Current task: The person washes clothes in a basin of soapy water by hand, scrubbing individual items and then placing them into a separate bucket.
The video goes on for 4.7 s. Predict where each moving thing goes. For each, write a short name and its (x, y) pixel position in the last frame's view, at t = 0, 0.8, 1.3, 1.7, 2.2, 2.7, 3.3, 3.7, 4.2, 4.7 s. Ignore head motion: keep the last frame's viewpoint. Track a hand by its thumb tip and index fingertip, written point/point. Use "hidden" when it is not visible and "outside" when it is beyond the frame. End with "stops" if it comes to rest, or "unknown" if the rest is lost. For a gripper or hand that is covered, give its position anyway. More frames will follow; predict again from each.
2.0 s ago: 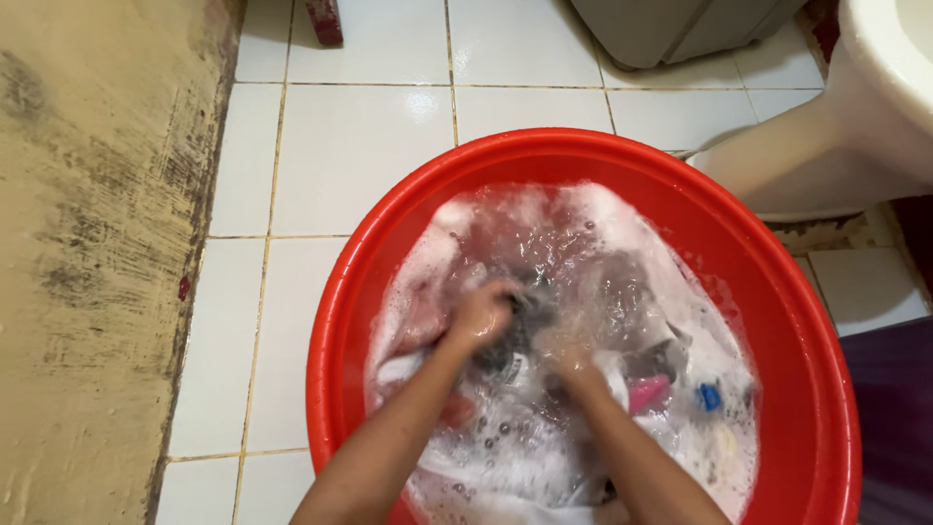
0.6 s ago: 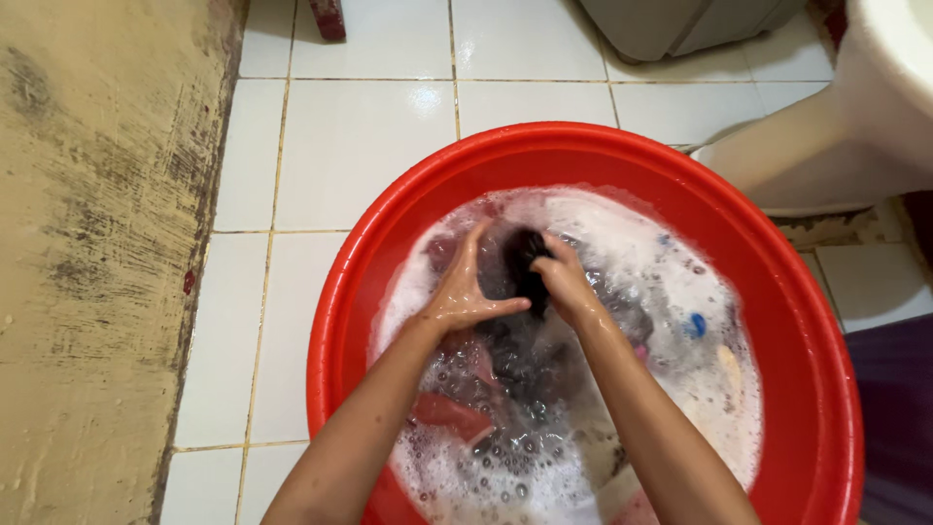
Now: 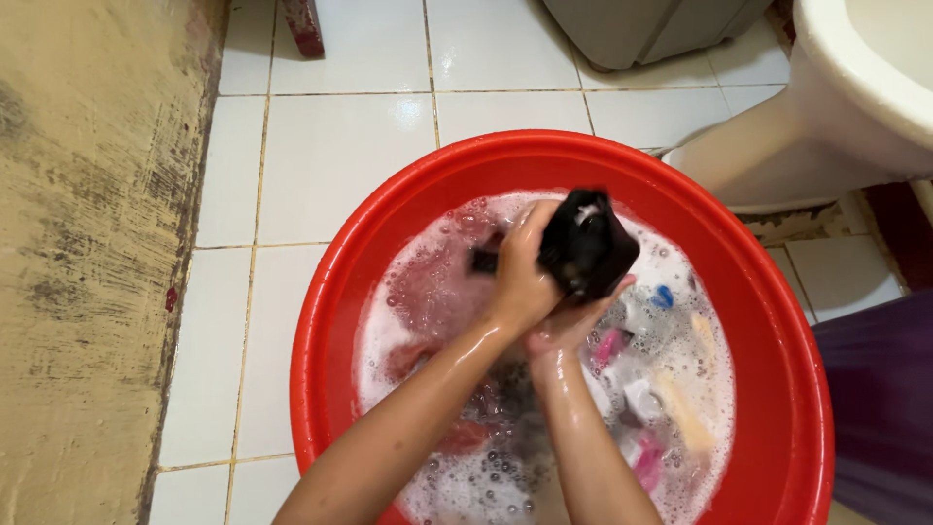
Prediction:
black garment: (586, 245) (707, 191) (684, 329) outside hidden hidden hidden hidden hidden hidden
dusty pink garment: (458, 433) (458, 433) (458, 433) (458, 433) (458, 433) (488, 309) (510, 332) (473, 301) (507, 298) (518, 348)
left hand: (576, 257)/(570, 217) (673, 200)/(705, 172) (718, 407)/(733, 403) outside (542, 299)/(546, 274) (452, 296)/(442, 265) (475, 343)/(477, 318) (470, 263)/(497, 273) (476, 254)/(449, 258) (510, 350)/(501, 327)
right hand: (631, 281)/(590, 237) (714, 131)/(683, 139) (661, 304)/(644, 302) (756, 250)/(686, 256) (489, 334)/(477, 310) (542, 294)/(516, 269) (517, 342)/(518, 318) (432, 329)/(445, 297) (553, 275)/(567, 252) (523, 350)/(526, 341)

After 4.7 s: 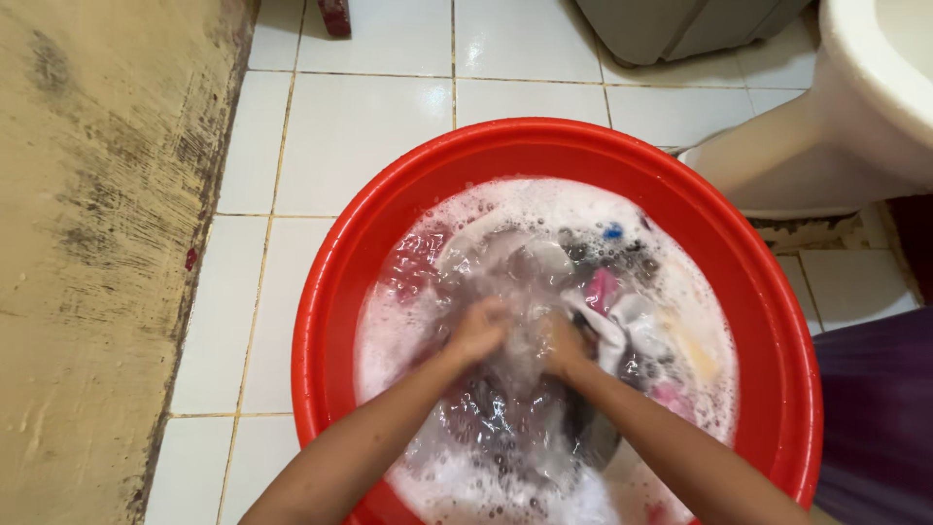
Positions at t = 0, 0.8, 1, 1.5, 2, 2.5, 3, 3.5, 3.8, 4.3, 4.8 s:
dusty pink garment: (519, 335) (514, 243) (519, 266) (515, 337) (667, 263) (587, 278) (666, 333) (734, 280) outside outside hidden
left hand: (512, 339)/(505, 316) (476, 203)/(495, 212) (492, 258)/(463, 243) (499, 350)/(496, 300) (665, 287)/(657, 240) (587, 242)/(590, 256) (725, 334)/(703, 339) (781, 253)/(762, 264) outside (588, 288)/(580, 244) (510, 354)/(517, 311)
right hand: (526, 340)/(529, 332) (524, 208)/(524, 209) (560, 234)/(561, 241) (524, 333)/(520, 316) (730, 255)/(654, 235) (621, 269)/(623, 257) (676, 248)/(641, 254) (808, 249)/(735, 246) (767, 261)/(684, 259) (686, 281)/(686, 267) (605, 353)/(596, 339)

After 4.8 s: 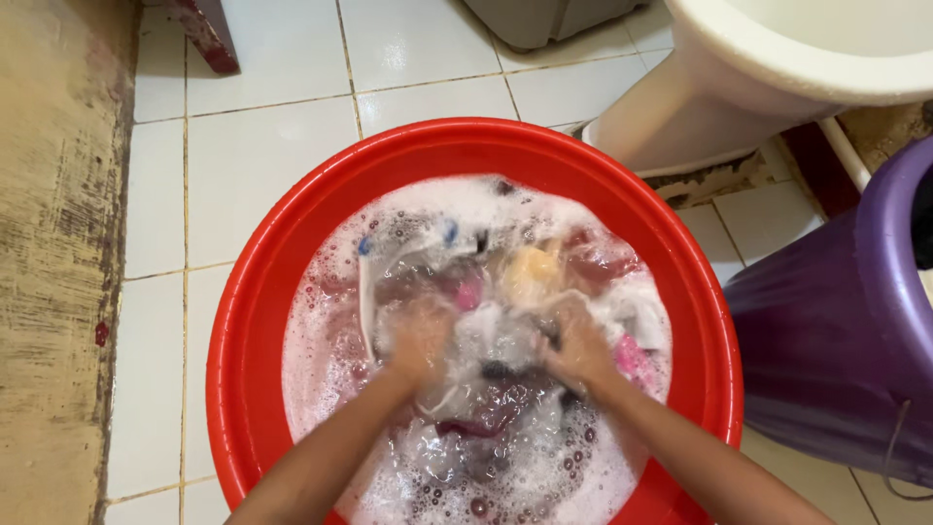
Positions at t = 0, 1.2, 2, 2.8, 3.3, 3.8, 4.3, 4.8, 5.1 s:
peach underwear with gray trim: (531, 271) (510, 307) (528, 294) (509, 291) (491, 241) (492, 284) (521, 271) (598, 260) (569, 263)
left hand: (456, 359)/(455, 316) (473, 269)/(494, 270) (476, 271)/(473, 253) (441, 270)/(459, 267) (486, 206)/(505, 204) (457, 329)/(454, 278) (536, 326)/(505, 241) (573, 280)/(577, 220) (580, 315)/(582, 276)
right hand: (539, 338)/(531, 326) (519, 295)/(523, 294) (580, 235)/(564, 239) (524, 287)/(513, 255) (466, 235)/(480, 234) (533, 298)/(540, 276) (554, 259)/(557, 235) (667, 238)/(592, 222) (561, 244)/(542, 199)

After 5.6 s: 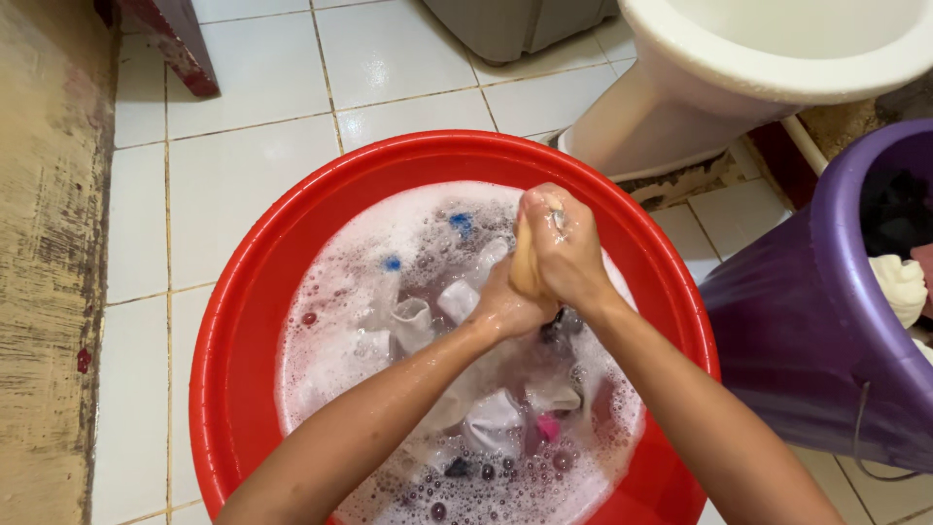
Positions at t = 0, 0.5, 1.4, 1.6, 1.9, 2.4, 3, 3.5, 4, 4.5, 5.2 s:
peach underwear with gray trim: (534, 255) (834, 173) hidden hidden hidden hidden hidden hidden hidden hidden hidden
white and blue sock: (456, 230) (456, 230) (456, 230) (456, 230) (428, 320) (394, 267) (422, 301) (416, 243) (389, 294) (418, 270) (412, 289)
left hand: (557, 294)/(550, 273) (845, 262)/(776, 170) (432, 348)/(406, 336) (435, 342)/(411, 304) (441, 315)/(441, 315) (401, 259)/(389, 229) (424, 303)/(433, 281) (431, 249)/(412, 221) (397, 288)/(399, 272) (434, 257)/(458, 261) (420, 293)/(429, 286)
right hand: (531, 199)/(522, 218) (674, 214)/(625, 215) (492, 342)/(489, 325) (504, 332)/(515, 342) (531, 336)/(540, 338) (467, 251)/(463, 235) (480, 309)/(482, 295) (468, 239)/(476, 226) (459, 308)/(454, 292) (431, 237)/(439, 250) (462, 297)/(473, 281)

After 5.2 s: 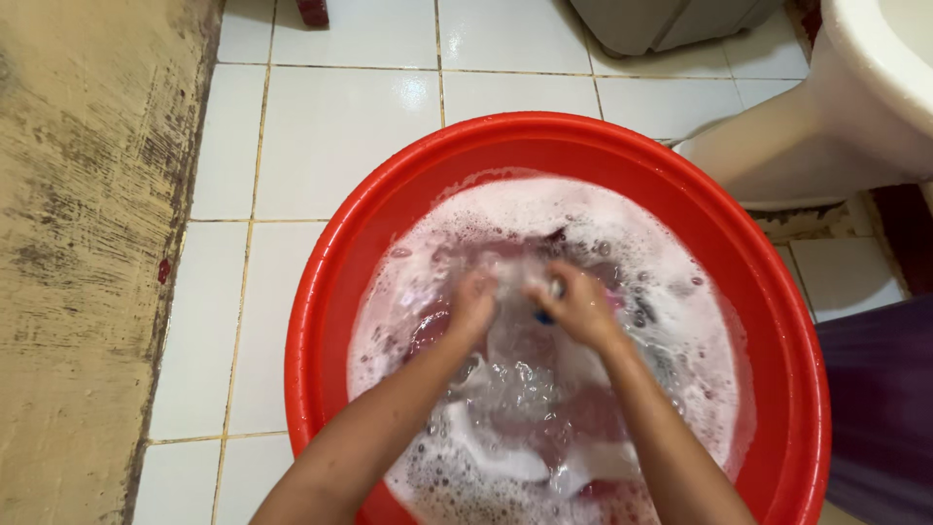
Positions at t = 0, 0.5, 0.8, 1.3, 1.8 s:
white and blue sock: (522, 289) (541, 267) (538, 277) (558, 291) (615, 263)
left hand: (496, 285)/(502, 278) (515, 241)/(537, 254) (502, 255)/(494, 251) (545, 325)/(529, 258) (546, 276)/(545, 234)
right hand: (542, 299)/(557, 286) (552, 218)/(553, 235) (592, 269)/(597, 275) (572, 298)/(573, 277) (673, 271)/(669, 254)

